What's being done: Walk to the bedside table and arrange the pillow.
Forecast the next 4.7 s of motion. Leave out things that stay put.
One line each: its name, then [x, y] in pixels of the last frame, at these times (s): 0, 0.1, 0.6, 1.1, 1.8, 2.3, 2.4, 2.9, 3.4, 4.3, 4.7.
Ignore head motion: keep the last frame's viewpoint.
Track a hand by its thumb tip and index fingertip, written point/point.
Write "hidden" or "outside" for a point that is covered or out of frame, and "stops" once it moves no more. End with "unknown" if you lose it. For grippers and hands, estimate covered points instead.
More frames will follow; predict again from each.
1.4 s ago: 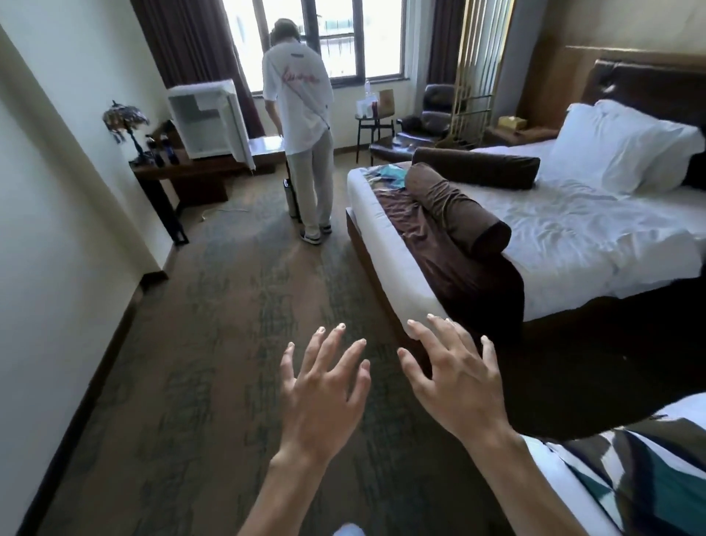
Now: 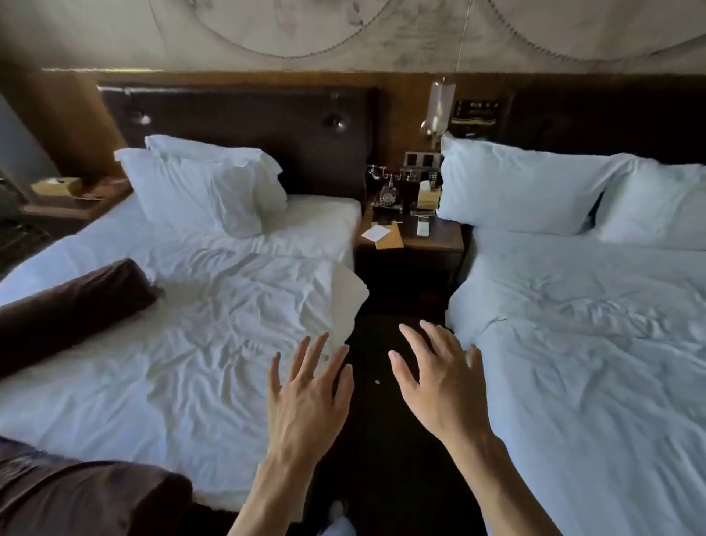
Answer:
white pillow: [521, 188] [521, 188] [521, 188] [521, 188] [521, 188] [501, 183] [501, 185] [507, 194] [539, 184] [539, 184] [531, 197]
left hand: [346, 368]/[345, 347] [361, 319]/[361, 306] [412, 192]/[414, 188] [463, 163]/[461, 162] [499, 130]/[500, 128] [496, 144]/[487, 152] [493, 149]/[485, 154] [489, 159]/[482, 162] [528, 145]/[520, 151] [523, 158]/[522, 148] [531, 183]/[541, 175]
right hand: [395, 354]/[403, 327] [405, 311]/[413, 289] [447, 192]/[456, 194] [487, 163]/[497, 164] [526, 137]/[536, 136] [553, 163]/[561, 159] [558, 166]/[566, 160] [578, 172]/[578, 177] [627, 141]/[629, 150] [607, 155]/[609, 153] [578, 179]/[579, 167]

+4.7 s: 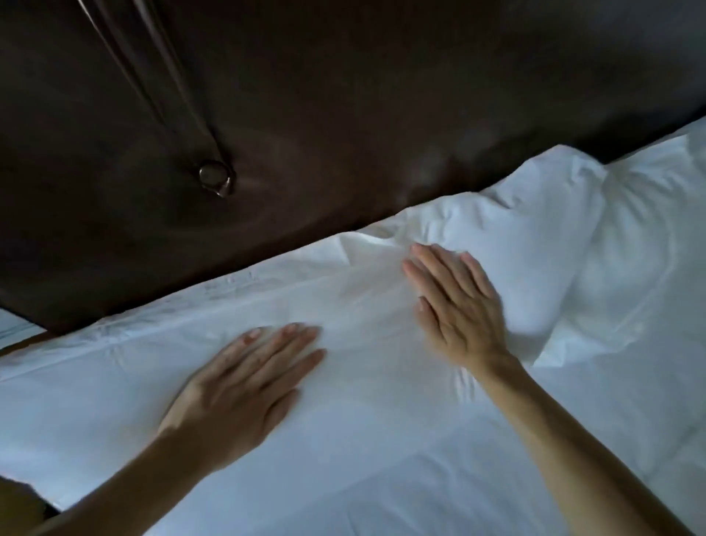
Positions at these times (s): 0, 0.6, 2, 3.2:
white pillow: [320, 359] [334, 342] [324, 351] [327, 356]
left hand: [287, 381]/[307, 337] [297, 397]/[313, 352] [220, 490]/[255, 438] [264, 398]/[277, 351]
right hand: [425, 294]/[412, 256] [500, 365]/[502, 359] [511, 339]/[522, 305] [428, 309]/[424, 266]

